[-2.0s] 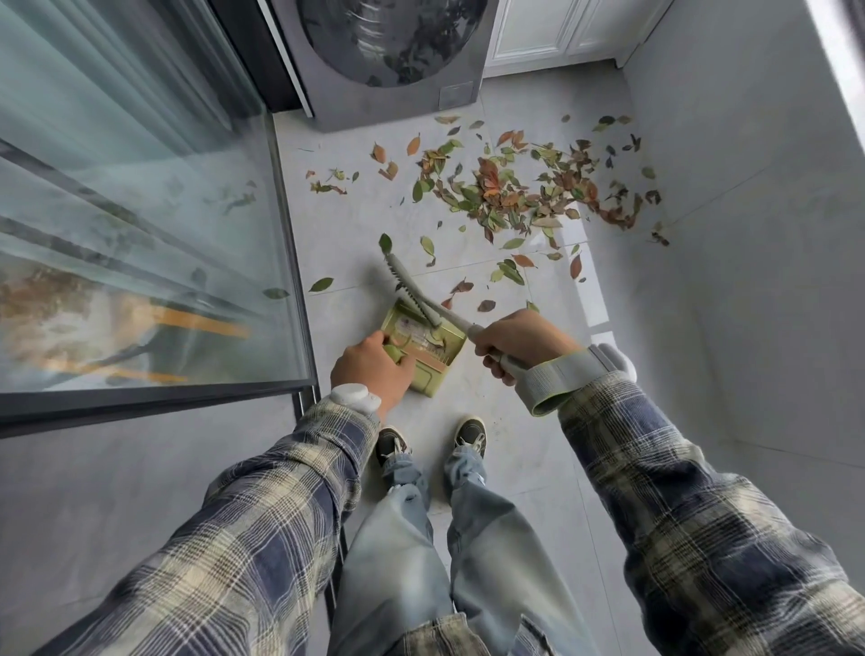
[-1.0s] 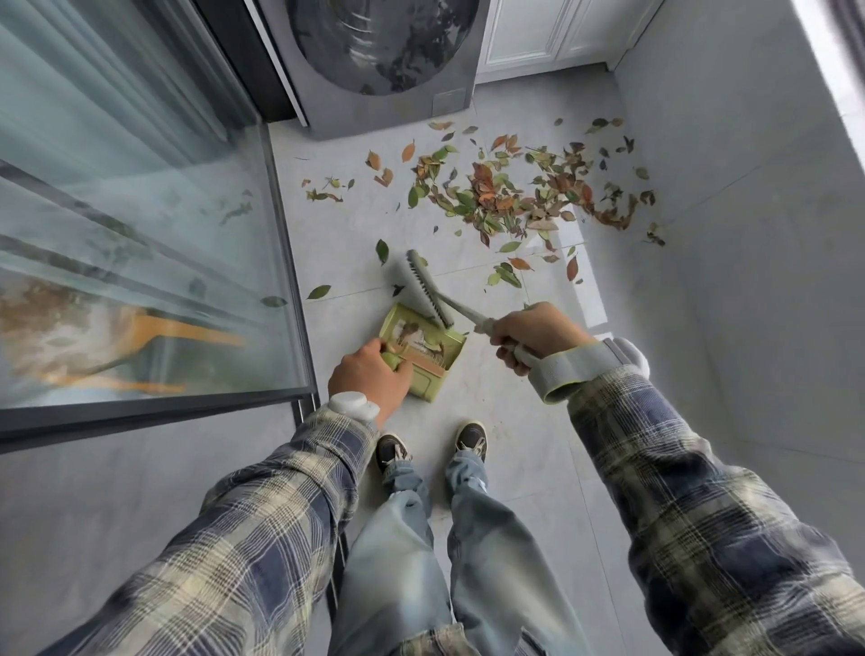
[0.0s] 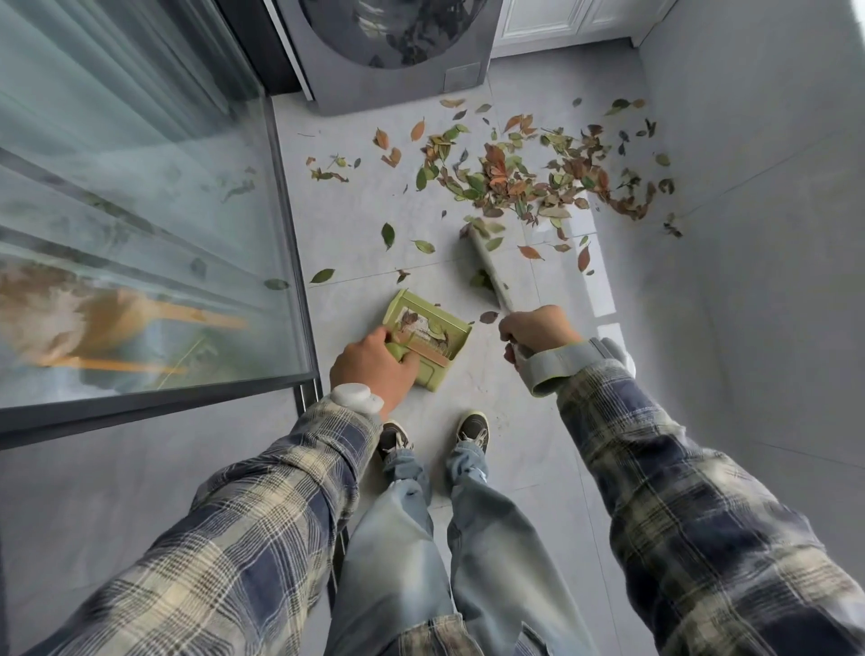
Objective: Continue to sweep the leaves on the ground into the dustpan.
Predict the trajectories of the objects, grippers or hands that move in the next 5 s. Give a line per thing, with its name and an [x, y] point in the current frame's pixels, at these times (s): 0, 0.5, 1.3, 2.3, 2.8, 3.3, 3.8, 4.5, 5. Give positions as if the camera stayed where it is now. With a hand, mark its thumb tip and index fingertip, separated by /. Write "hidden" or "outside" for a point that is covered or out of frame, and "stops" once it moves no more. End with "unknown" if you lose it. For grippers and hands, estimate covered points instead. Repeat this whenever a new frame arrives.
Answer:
left hand: [414, 351]/[396, 350] [413, 348]/[397, 349] [413, 349]/[398, 348] [414, 354]/[399, 355] [415, 348]/[399, 347] [413, 352]/[401, 350] [416, 351]/[401, 348] [407, 359]/[391, 365] [383, 384]/[370, 399]
right hand: [511, 340]/[513, 335] [522, 326]/[525, 329] [486, 342]/[486, 339] [511, 309]/[514, 313] [492, 301]/[491, 301] [516, 305]/[520, 307] [490, 319]/[493, 323] [489, 380]/[505, 384] [494, 416]/[503, 420]

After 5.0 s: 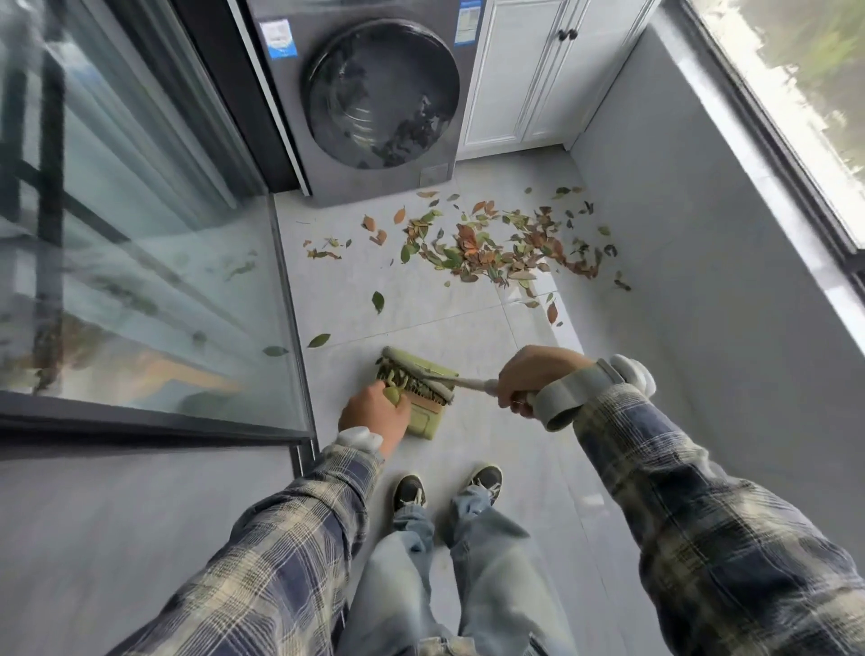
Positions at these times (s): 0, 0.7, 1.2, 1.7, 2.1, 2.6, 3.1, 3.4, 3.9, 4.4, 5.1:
left hand: [401, 395]/[391, 408] [339, 427]/[331, 440] [344, 419]/[337, 430] [334, 404]/[325, 418] [335, 372]/[325, 385] [348, 330]/[340, 337] [366, 283]/[354, 295] [358, 262]/[349, 271] [312, 214]/[307, 229] [294, 195]/[285, 209] [297, 184]/[287, 201]
right hand: [500, 401]/[507, 405] [415, 394]/[421, 391] [424, 387]/[428, 382] [382, 361]/[387, 368] [339, 333]/[341, 336] [372, 291]/[370, 287] [424, 248]/[431, 244] [428, 240]/[430, 240] [396, 206]/[397, 211] [344, 181]/[347, 180] [337, 206]/[343, 216]

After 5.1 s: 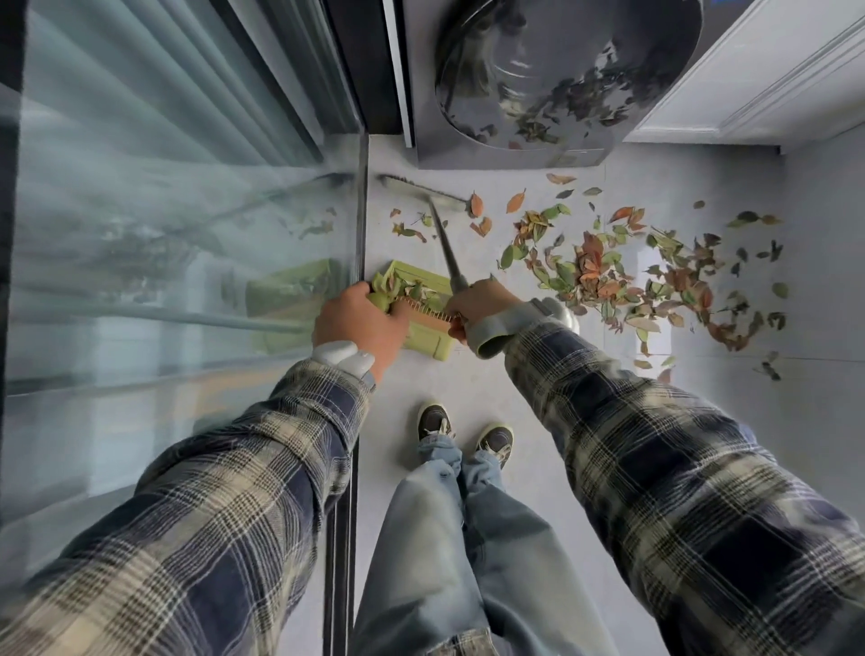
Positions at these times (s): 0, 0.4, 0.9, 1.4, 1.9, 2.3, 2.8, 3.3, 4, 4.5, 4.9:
left hand: [401, 302]/[381, 321] [403, 300]/[382, 318] [401, 301]/[379, 322] [401, 304]/[381, 320] [403, 328]/[385, 353] [417, 356]/[394, 382] [454, 366]/[423, 388] [485, 338]/[461, 356] [488, 329]/[464, 343] [495, 325]/[467, 342] [494, 326]/[471, 338]
right hand: [449, 313]/[453, 312] [541, 332]/[554, 329] [508, 310]/[519, 312] [537, 350]/[552, 352] [559, 385]/[585, 392] [600, 395]/[608, 399] [604, 409]/[606, 417] [627, 340]/[628, 341] [627, 348]/[639, 343] [633, 307]/[642, 316] [590, 331]/[591, 341]

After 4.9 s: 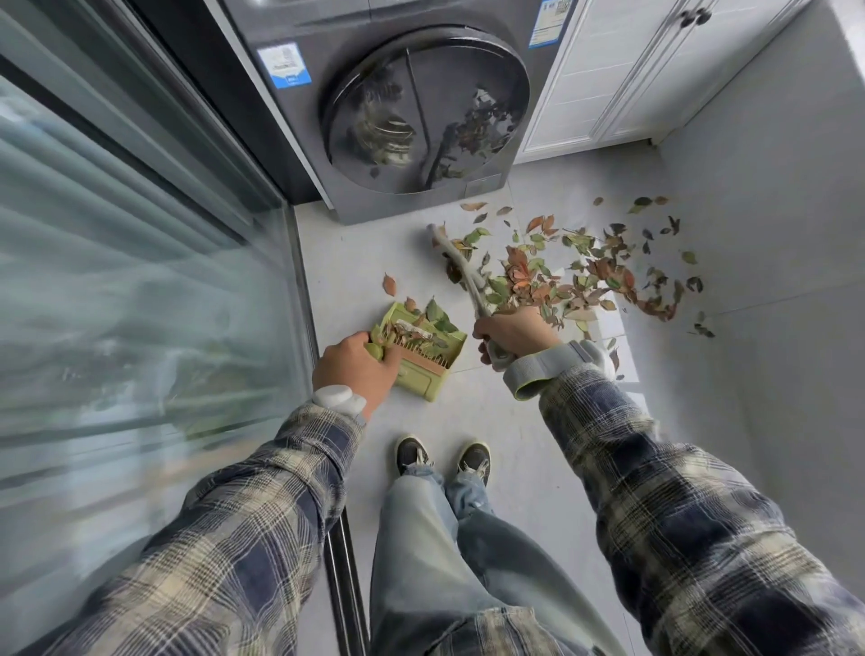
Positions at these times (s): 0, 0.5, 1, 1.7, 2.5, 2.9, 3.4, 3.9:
left hand: [392, 350]/[377, 364] [391, 350]/[373, 367] [393, 343]/[373, 361] [393, 346]/[374, 363] [391, 352]/[374, 371] [386, 399]/[372, 416] [333, 445]/[328, 473] [334, 435]/[331, 461]
right hand: [474, 334]/[481, 343] [494, 305]/[493, 300] [471, 311]/[475, 317] [489, 309]/[495, 314] [498, 327]/[500, 340] [471, 373]/[486, 376] [428, 410]/[432, 412] [453, 409]/[461, 407]

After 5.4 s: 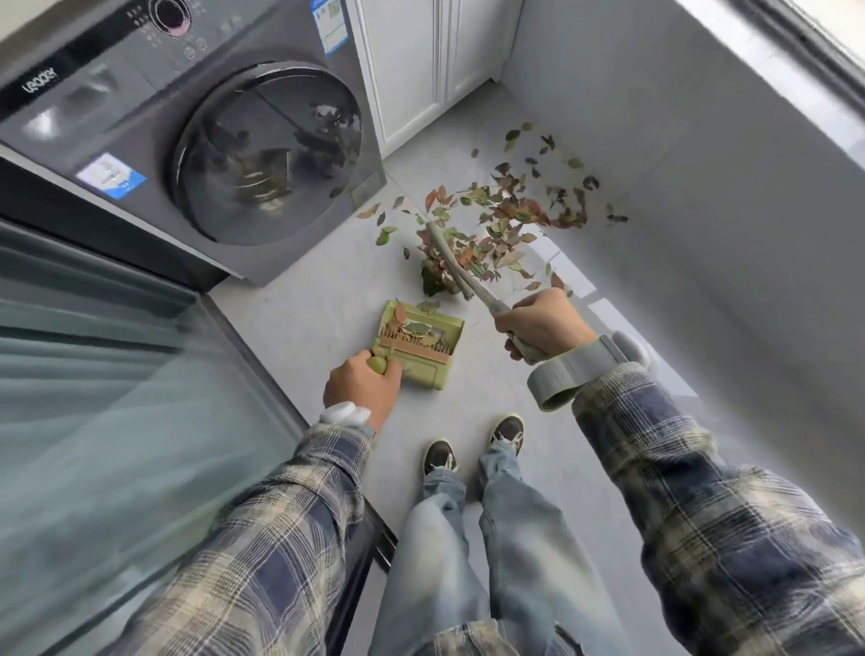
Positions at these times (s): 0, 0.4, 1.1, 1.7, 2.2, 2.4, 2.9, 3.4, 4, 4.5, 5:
left hand: [392, 355]/[379, 379] [398, 324]/[382, 344] [399, 317]/[384, 338] [400, 317]/[384, 339] [399, 318]/[385, 339] [400, 318]/[385, 339] [397, 318]/[383, 339] [402, 315]/[386, 340] [400, 320]/[384, 340] [402, 319]/[387, 341] [405, 315]/[389, 339]
right hand: [507, 329]/[509, 332] [476, 338]/[481, 333] [470, 296]/[471, 299] [482, 282]/[484, 280] [473, 318]/[475, 324] [486, 327]/[481, 328] [507, 325]/[498, 326] [515, 290]/[517, 296] [467, 333]/[466, 333] [470, 292]/[474, 290] [478, 267]/[481, 266]

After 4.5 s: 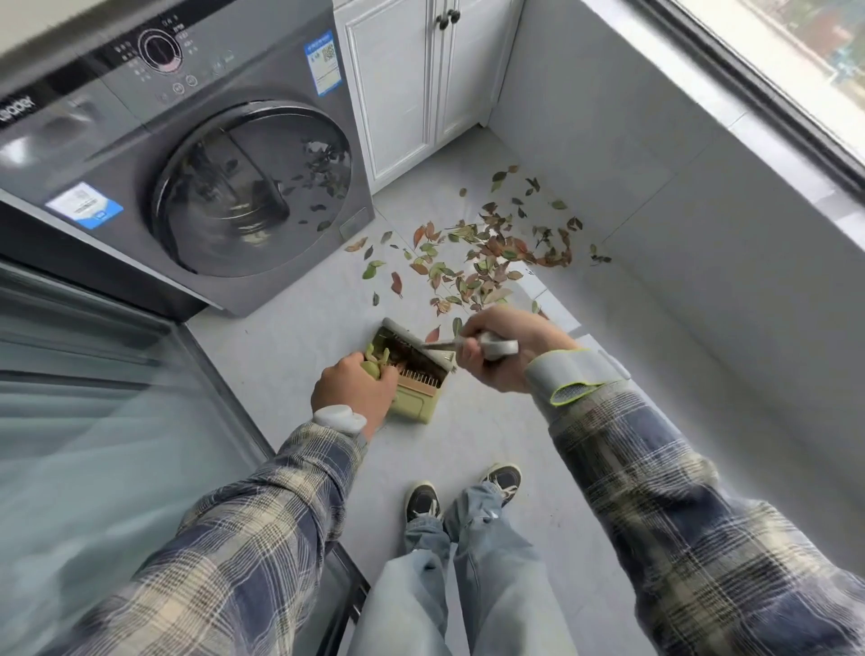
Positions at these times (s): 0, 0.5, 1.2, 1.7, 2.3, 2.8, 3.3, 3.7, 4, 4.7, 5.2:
left hand: [386, 364]/[369, 387] [389, 359]/[371, 385] [390, 361]/[373, 385] [386, 357]/[371, 382] [388, 364]/[372, 388] [383, 366]/[367, 388] [386, 393]/[374, 408] [365, 396]/[355, 419] [337, 364]/[330, 391] [324, 280]/[321, 306] [323, 279]/[319, 294]
right hand: [459, 340]/[463, 336] [467, 313]/[470, 312] [477, 334]/[479, 332] [471, 319]/[476, 317] [479, 326]/[483, 319] [472, 385]/[473, 389] [508, 422]/[505, 421] [501, 376]/[505, 377] [447, 306]/[455, 310] [396, 224]/[398, 223] [404, 214]/[403, 208]

